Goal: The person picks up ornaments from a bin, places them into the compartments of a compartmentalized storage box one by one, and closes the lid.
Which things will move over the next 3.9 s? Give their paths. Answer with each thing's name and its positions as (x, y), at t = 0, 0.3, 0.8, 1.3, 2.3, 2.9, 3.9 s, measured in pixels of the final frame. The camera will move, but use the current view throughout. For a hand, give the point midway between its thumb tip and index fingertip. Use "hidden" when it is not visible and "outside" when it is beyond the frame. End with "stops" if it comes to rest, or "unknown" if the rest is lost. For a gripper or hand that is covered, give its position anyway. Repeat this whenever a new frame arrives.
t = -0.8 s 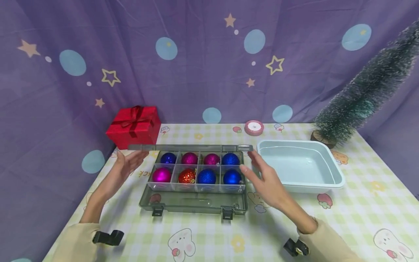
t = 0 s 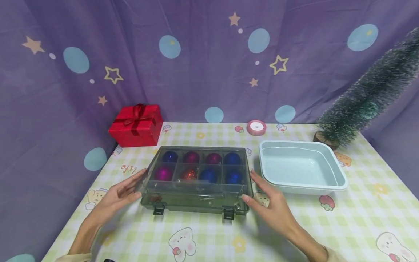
left hand: (138, 181) (141, 187) (142, 188) (143, 190) (147, 196) (148, 196) (147, 191)
right hand: (242, 183) (240, 192) (239, 195) (238, 197) (234, 203) (234, 203) (232, 198)

